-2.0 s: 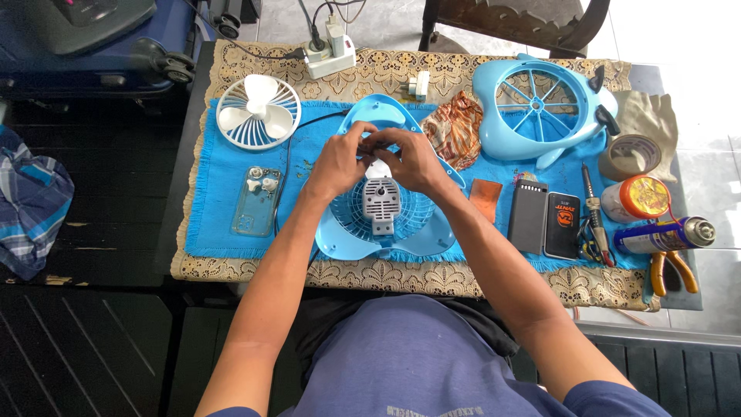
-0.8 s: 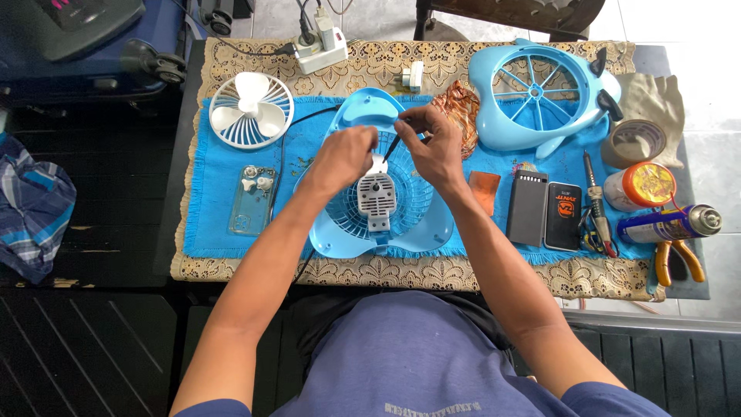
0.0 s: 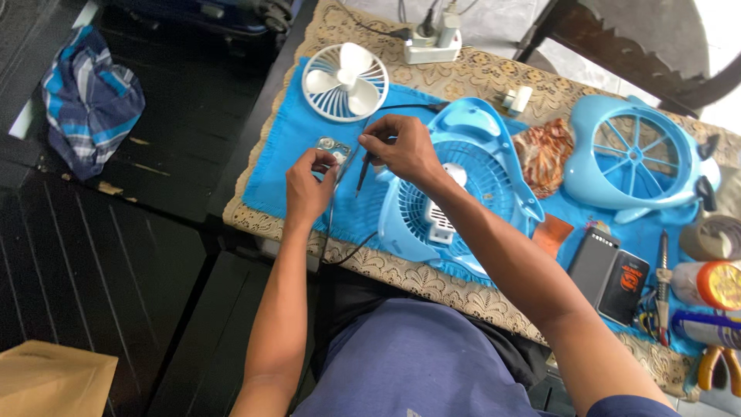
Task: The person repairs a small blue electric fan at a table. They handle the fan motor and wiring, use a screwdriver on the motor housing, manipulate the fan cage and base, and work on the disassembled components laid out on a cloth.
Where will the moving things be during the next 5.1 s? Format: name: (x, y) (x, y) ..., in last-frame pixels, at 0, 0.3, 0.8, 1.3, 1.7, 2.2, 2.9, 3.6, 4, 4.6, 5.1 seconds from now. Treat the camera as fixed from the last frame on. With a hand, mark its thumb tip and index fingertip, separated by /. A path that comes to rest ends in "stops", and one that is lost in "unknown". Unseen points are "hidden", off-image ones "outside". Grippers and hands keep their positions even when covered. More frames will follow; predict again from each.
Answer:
white slotted motor cover: (443, 211) (443, 211) (443, 211) (449, 210) (447, 210) (451, 209) (498, 209) (531, 222) (522, 209) (489, 202) (481, 199)
small black screwdriver: (365, 167) (363, 171) (489, 163) (540, 212) (521, 237) (532, 242) hidden hidden hidden hidden hidden
left hand: (338, 165)/(332, 159) (333, 164)/(329, 157) (389, 165)/(381, 150) (441, 241)/(453, 188) (439, 241)/(454, 187) (447, 240)/(458, 186) (496, 251)/(522, 186) (520, 217)/(524, 207) (494, 198)/(510, 195) (469, 198)/(476, 188) (456, 196)/(467, 195)
right hand: (362, 138)/(367, 138) (367, 139)/(367, 137) (482, 119)/(491, 118) (549, 176)/(553, 171) (513, 193)/(519, 183) (549, 171)/(552, 164) (517, 210)/(513, 196) (560, 231)/(549, 215) (550, 220)/(544, 201) (516, 209)/(504, 194) (510, 209)/(501, 193)

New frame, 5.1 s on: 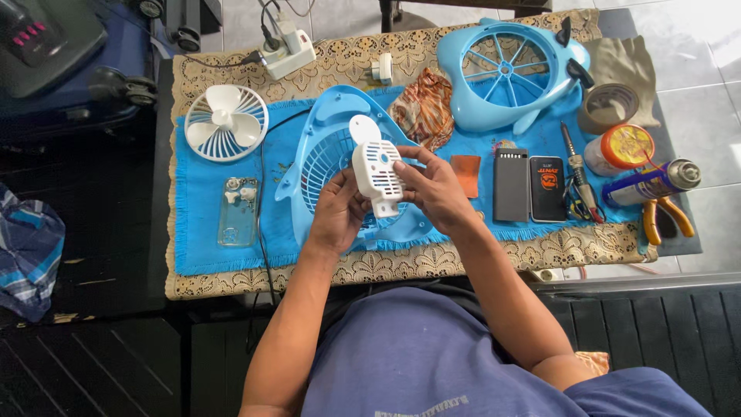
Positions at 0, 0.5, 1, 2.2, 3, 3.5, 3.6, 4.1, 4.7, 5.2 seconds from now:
white slotted motor cover: (376, 167) (390, 160) (382, 158) (380, 155) (341, 155) (200, 207) (194, 218) (203, 224) (244, 188) (363, 173)
left hand: (354, 174)/(365, 169) (369, 164)/(382, 160) (361, 160)/(377, 154) (354, 172)/(370, 170) (317, 176)/(330, 167) (187, 236)/(198, 221) (182, 247)/(194, 234) (188, 251)/(202, 237) (231, 215)/(240, 203) (329, 187)/(350, 182)
right hand: (399, 164)/(392, 153) (411, 158)/(409, 144) (403, 157)/(400, 147) (375, 169)/(379, 149) (400, 125)/(392, 124) (266, 165)/(257, 154) (255, 176)/(245, 168) (246, 188)/(240, 183) (271, 176)/(262, 172) (383, 183)/(381, 184)

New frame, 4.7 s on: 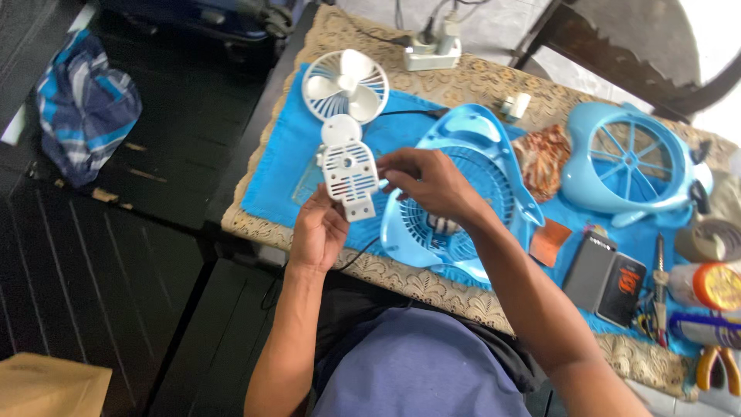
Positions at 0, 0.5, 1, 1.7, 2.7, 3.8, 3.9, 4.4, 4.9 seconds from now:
white slotted motor cover: (350, 169) (470, 208) (486, 216) (466, 200) (294, 182) (294, 138) (294, 141) (298, 141) (305, 151)
left hand: (327, 189)/(339, 181) (432, 207)/(451, 210) (446, 216)/(463, 216) (427, 207)/(438, 208) (270, 203)/(286, 199) (313, 147)/(278, 125) (312, 153)/(277, 130) (318, 147)/(282, 120) (437, 246)/(444, 198)
right hand: (388, 173)/(377, 164) (480, 225)/(475, 224) (518, 234)/(498, 226) (482, 216)/(492, 207) (321, 162)/(316, 157) (314, 143)/(319, 126) (326, 143)/(327, 127) (443, 149)/(441, 137) (467, 231)/(468, 199)

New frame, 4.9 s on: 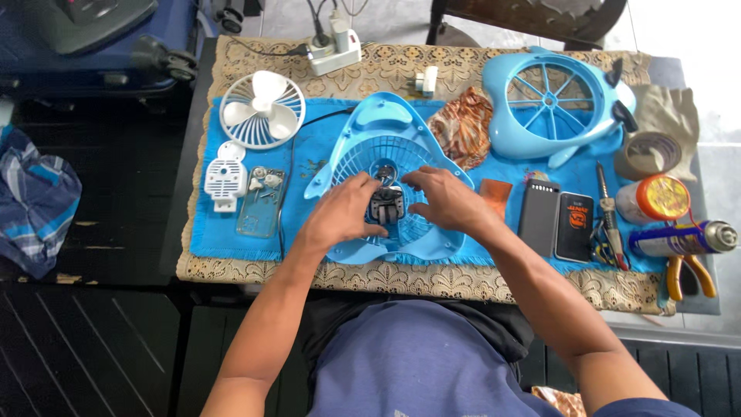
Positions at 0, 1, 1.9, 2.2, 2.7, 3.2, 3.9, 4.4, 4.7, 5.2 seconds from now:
small black screwdriver: hidden (513, 124) (411, 182) (411, 182) (408, 184) (404, 181) (409, 179) (409, 181) (411, 182) (416, 182)
left hand: (385, 232)/(380, 184) (388, 205)/(386, 191) (390, 204)/(386, 192) (390, 206)/(386, 193) (391, 209)/(385, 196) (393, 208)/(387, 196) (390, 205)/(385, 194) (393, 204)/(390, 188) stops
right hand: (412, 209)/(404, 178) (497, 132)/(514, 121) (406, 187)/(418, 171) (405, 190)/(407, 170) (400, 186)/(410, 175) (413, 195)/(405, 175) (402, 187)/(411, 171) (407, 188)/(410, 174) (413, 178)/(408, 172) (407, 184)/(407, 175)

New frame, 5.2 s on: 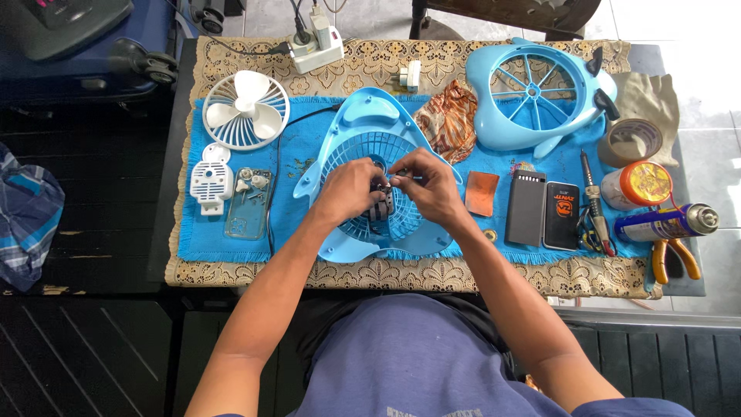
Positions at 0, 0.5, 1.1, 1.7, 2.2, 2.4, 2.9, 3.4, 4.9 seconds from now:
left hand: (383, 199)/(382, 186) (380, 198)/(381, 186) (379, 198)/(383, 186) (381, 198)/(385, 186) (380, 197)/(384, 188) (380, 197)/(381, 184) (382, 197)/(378, 184) (383, 195)/(380, 184) (395, 181)/(387, 185)
right hand: (394, 178)/(393, 170) (388, 185)/(396, 174) (396, 176)/(395, 170) (399, 171)/(392, 163) (394, 176)/(387, 164) (401, 174)/(390, 157) (402, 172)/(389, 157) (400, 175)/(391, 159) (412, 162)/(412, 148)

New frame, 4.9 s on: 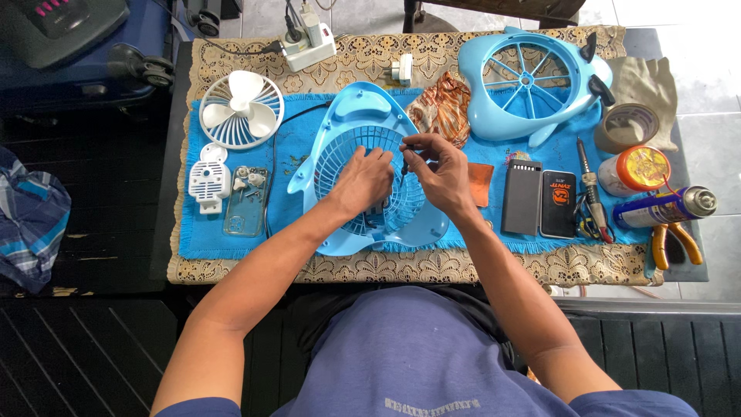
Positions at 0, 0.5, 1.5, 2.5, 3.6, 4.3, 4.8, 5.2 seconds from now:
small black screwdriver: (405, 166) (399, 168) (403, 166) (404, 167) (404, 167) (333, 133) (270, 174) (308, 145)
left hand: (391, 175)/(383, 179) (388, 180)/(376, 182) (388, 182)/(384, 173) (380, 182)/(386, 176) (386, 177)/(385, 172) (271, 165)/(268, 160) (256, 199)/(246, 196) (261, 187)/(249, 183)
right hand: (406, 155)/(406, 141) (403, 157)/(403, 147) (402, 162)/(405, 151) (405, 161)/(409, 151) (405, 161)/(409, 152) (346, 113)/(352, 114) (274, 179)/(281, 168) (319, 141)/(322, 132)

